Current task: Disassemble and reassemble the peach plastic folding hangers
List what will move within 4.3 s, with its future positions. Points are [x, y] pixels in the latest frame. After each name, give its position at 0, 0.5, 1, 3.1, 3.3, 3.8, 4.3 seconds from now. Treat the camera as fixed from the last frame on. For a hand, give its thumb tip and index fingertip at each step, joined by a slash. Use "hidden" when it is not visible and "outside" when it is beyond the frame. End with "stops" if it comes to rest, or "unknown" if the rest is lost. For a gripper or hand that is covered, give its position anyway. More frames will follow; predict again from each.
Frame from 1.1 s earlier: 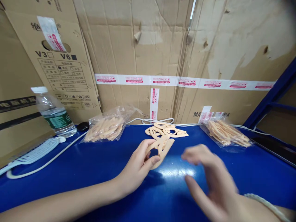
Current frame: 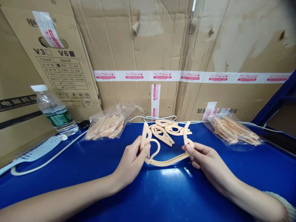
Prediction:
peach plastic folding hanger: [160, 157] [162, 183] [159, 197] [147, 187] [149, 178] [153, 159] [156, 161]
peach plastic folding hanger: [161, 134] [161, 134] [161, 134] [161, 134] [156, 132] [156, 126] [158, 133]
left hand: [151, 144]/[149, 153] [171, 170]/[171, 174] [166, 173]/[162, 184] [164, 166]/[162, 163] [162, 168]/[166, 161] [161, 152]/[158, 143] [160, 152]/[159, 137]
right hand: [183, 146]/[184, 153] [177, 165]/[174, 166] [181, 183]/[172, 182] [151, 161]/[155, 162] [162, 142]/[163, 136] [164, 130]/[162, 125] [171, 178]/[163, 172]

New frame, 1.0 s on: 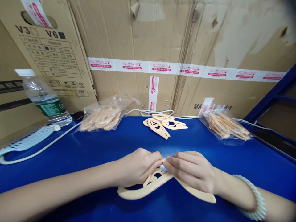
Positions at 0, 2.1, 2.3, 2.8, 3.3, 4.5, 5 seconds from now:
peach plastic folding hanger: [153, 184] [141, 175] [144, 167] [149, 150] [151, 151] [151, 148] [148, 143]
peach plastic folding hanger: [157, 128] [157, 128] [153, 125] [152, 119] [154, 126] stops
curved peach hanger arm: hidden hidden hidden hidden hidden [192, 143] [180, 138]
left hand: [161, 162]/[156, 173] [158, 157]/[157, 154] [157, 158]/[160, 152] [156, 143]/[153, 135] [156, 143]/[155, 129] [154, 137]/[151, 144] [151, 133]/[150, 139]
right hand: [175, 171]/[166, 171] [146, 151]/[150, 152] [157, 134]/[159, 129] [161, 124]/[159, 118] [164, 167]/[158, 161] [175, 158]/[174, 162] [189, 148]/[180, 153]

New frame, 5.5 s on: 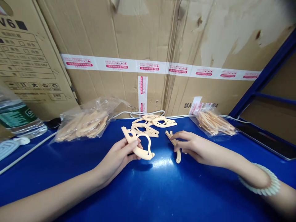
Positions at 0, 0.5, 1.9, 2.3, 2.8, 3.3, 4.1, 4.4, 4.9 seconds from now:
peach plastic folding hanger: [140, 149] [142, 157] [153, 172] [146, 174] [129, 162] [138, 165] [143, 172] stops
curved peach hanger arm: [175, 145] [168, 138] stops
peach hanger end piece with clip: hidden hidden [183, 195] [168, 177] [182, 142] [180, 143] stops
left hand: [142, 141]/[142, 142] [148, 156]/[150, 146] [150, 172]/[148, 171] [151, 165]/[148, 175] [133, 139]/[134, 137] [140, 144]/[137, 142] [160, 189]/[156, 189] [155, 186]/[151, 195] [153, 182]/[153, 191]
right hand: [186, 148]/[174, 153] [170, 175]/[152, 173] [160, 173]/[160, 190] [163, 177]/[173, 198] [184, 138]/[175, 142] [174, 160]/[161, 154] [161, 200]/[164, 194] [160, 204]/[161, 197] [160, 196]/[161, 194]

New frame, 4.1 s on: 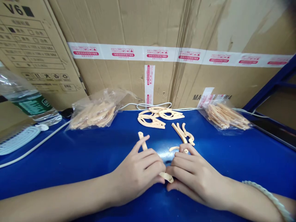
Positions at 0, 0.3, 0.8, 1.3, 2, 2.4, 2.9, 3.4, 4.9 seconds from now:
peach plastic folding hanger: [150, 159] [150, 159] [150, 159] [145, 153] [150, 144] [149, 143] [148, 143] [148, 141] [150, 147]
peach hanger hook: [175, 150] [174, 151] [175, 150] [176, 149] [169, 139] [169, 138] [168, 137] [167, 137] [168, 140]
left hand: [167, 176]/[163, 176] [162, 172]/[158, 180] [161, 169]/[160, 177] [157, 165]/[160, 175] [155, 162]/[159, 165] [158, 164]/[159, 166] [157, 161]/[158, 165] [155, 158]/[158, 161] [153, 122]/[158, 121]
right hand: [169, 185]/[171, 180] [168, 188]/[168, 182] [168, 181]/[168, 180] [169, 168]/[167, 166] [173, 150]/[168, 151] [173, 150]/[168, 151] [172, 150]/[168, 152] [174, 151]/[166, 151] [177, 159]/[166, 161]

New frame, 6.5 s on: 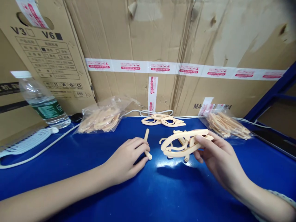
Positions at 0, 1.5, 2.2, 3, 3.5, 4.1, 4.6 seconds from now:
peach plastic folding hanger: [146, 144] [146, 137] stops
peach plastic folding hanger: [184, 144] [157, 175] [148, 198] [142, 176] [149, 170] [150, 168] [157, 168]
peach hanger end piece with clip: hidden hidden [195, 182] [210, 122] [193, 142] stops
left hand: [147, 158]/[151, 154] [161, 163]/[156, 174] [162, 176]/[157, 196] [158, 150]/[160, 154] [152, 143]/[160, 144] [138, 134]/[157, 143] [157, 158]/[165, 160]
right hand: [194, 136]/[192, 140] [172, 161]/[174, 160] [178, 178]/[166, 182] [194, 135]/[193, 140] [192, 140]/[187, 132] [165, 199]/[157, 198] [171, 180]/[169, 184]

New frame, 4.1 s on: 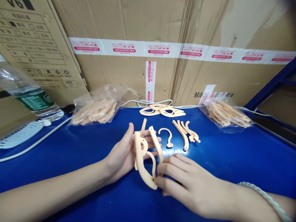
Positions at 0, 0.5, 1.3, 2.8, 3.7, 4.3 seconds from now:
peach plastic folding hanger: [148, 158] [156, 157] [146, 151] [148, 151] [153, 152] [154, 149]
curved peach hanger arm: hidden [180, 143] [198, 148] [177, 131] stops
left hand: [135, 124]/[156, 132] [155, 147]/[164, 149] [150, 135]/[153, 144] [151, 135]/[156, 145] [159, 154]/[162, 143] [150, 151]/[158, 144]
right hand: [163, 186]/[155, 185] [170, 168]/[167, 172] [177, 166]/[177, 171] [179, 148]/[177, 143] [173, 172]/[158, 168] [179, 159]/[167, 146]

